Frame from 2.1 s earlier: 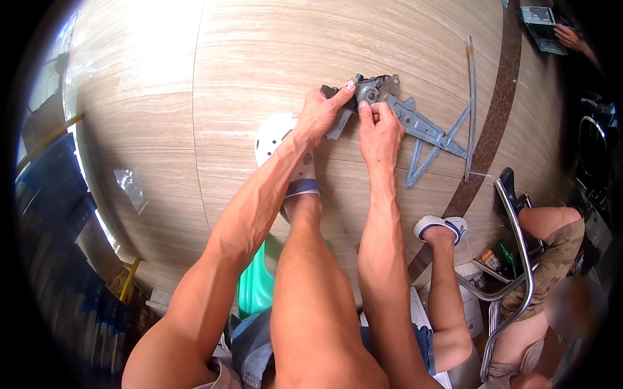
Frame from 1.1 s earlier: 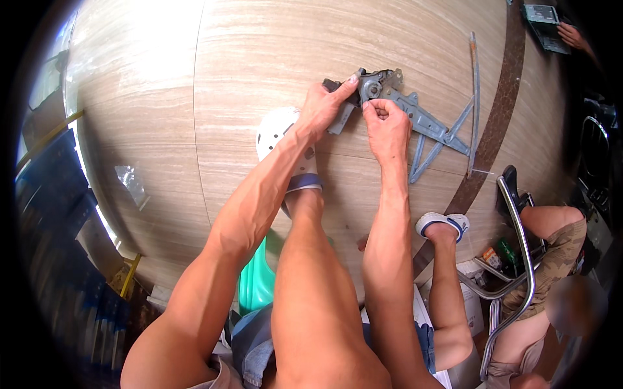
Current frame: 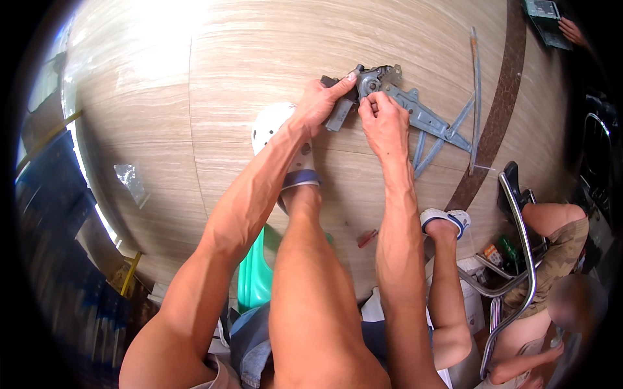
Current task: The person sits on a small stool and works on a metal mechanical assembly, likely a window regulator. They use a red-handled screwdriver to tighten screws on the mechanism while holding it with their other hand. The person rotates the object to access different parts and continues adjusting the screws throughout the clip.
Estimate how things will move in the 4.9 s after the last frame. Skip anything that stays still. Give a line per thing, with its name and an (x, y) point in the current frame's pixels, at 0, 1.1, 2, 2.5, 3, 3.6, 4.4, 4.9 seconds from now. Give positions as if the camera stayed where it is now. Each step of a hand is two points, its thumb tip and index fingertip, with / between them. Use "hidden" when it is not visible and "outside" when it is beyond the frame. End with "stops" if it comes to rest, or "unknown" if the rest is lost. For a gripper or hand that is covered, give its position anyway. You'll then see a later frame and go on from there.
right hand: (364, 99)/(368, 102) (362, 98)/(368, 102) (363, 99)/(370, 102) (361, 98)/(369, 102) (367, 102)/(371, 107) (338, 217)/(355, 211) (342, 223)/(346, 219) (383, 138)/(383, 136)

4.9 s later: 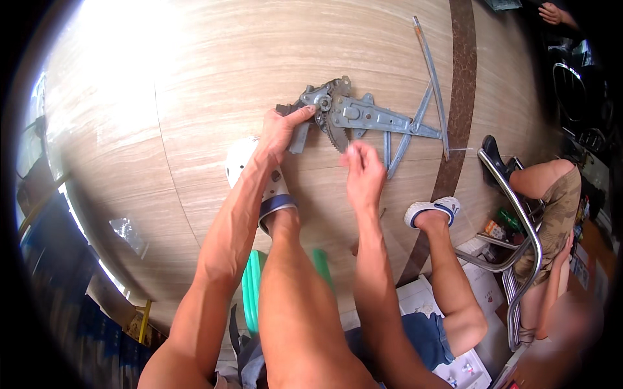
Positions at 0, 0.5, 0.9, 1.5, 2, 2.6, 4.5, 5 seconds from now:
right hand: (349, 148)/(349, 146) (334, 87)/(333, 81) stops

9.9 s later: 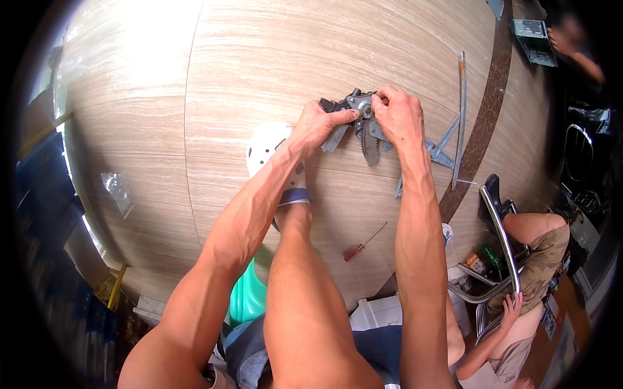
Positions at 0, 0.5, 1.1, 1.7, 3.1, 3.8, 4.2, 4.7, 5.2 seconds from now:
metal window regulator with motor: (401, 134) (401, 135) (401, 134) (401, 134) (399, 132) (389, 129) (398, 132) stops
red-handled screwdriver: (362, 246) (362, 246) (362, 246) (362, 246) (365, 243) (398, 240) (433, 188) (408, 176) (410, 173)
right hand: (375, 96)/(379, 95) (376, 97)/(380, 95) (376, 97)/(380, 95) (376, 95)/(380, 95) (341, 241)/(359, 244) (387, 243)/(394, 243) (444, 196)/(458, 190) (413, 173)/(442, 161) (415, 169)/(440, 155)

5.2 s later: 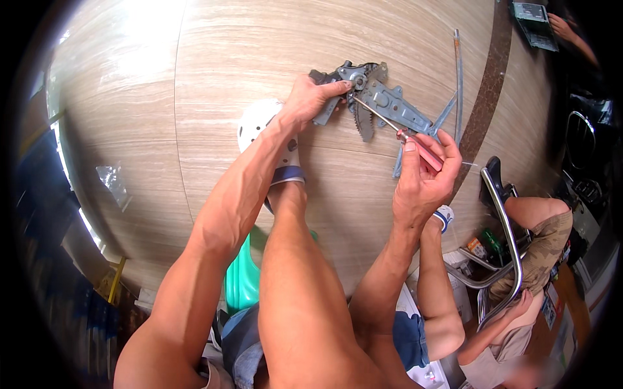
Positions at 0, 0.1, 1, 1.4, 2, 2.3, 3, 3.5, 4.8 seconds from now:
red-handled screwdriver: (400, 132) (401, 133) (397, 128) (393, 125) (385, 119) (383, 122) (378, 111) (379, 109) (360, 116)

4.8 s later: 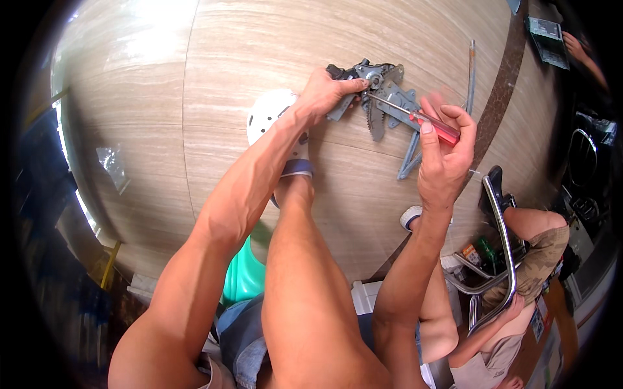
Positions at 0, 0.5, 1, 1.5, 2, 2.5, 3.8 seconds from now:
left hand: (367, 84)/(361, 89) (363, 85)/(357, 89) (363, 74)/(360, 88) (356, 71)/(357, 86) stops
right hand: (443, 116)/(450, 107) (425, 116)/(441, 115) (430, 116)/(446, 107) (427, 114)/(440, 107) (427, 120)/(439, 113) (426, 118)/(440, 106) (421, 122)/(438, 116)

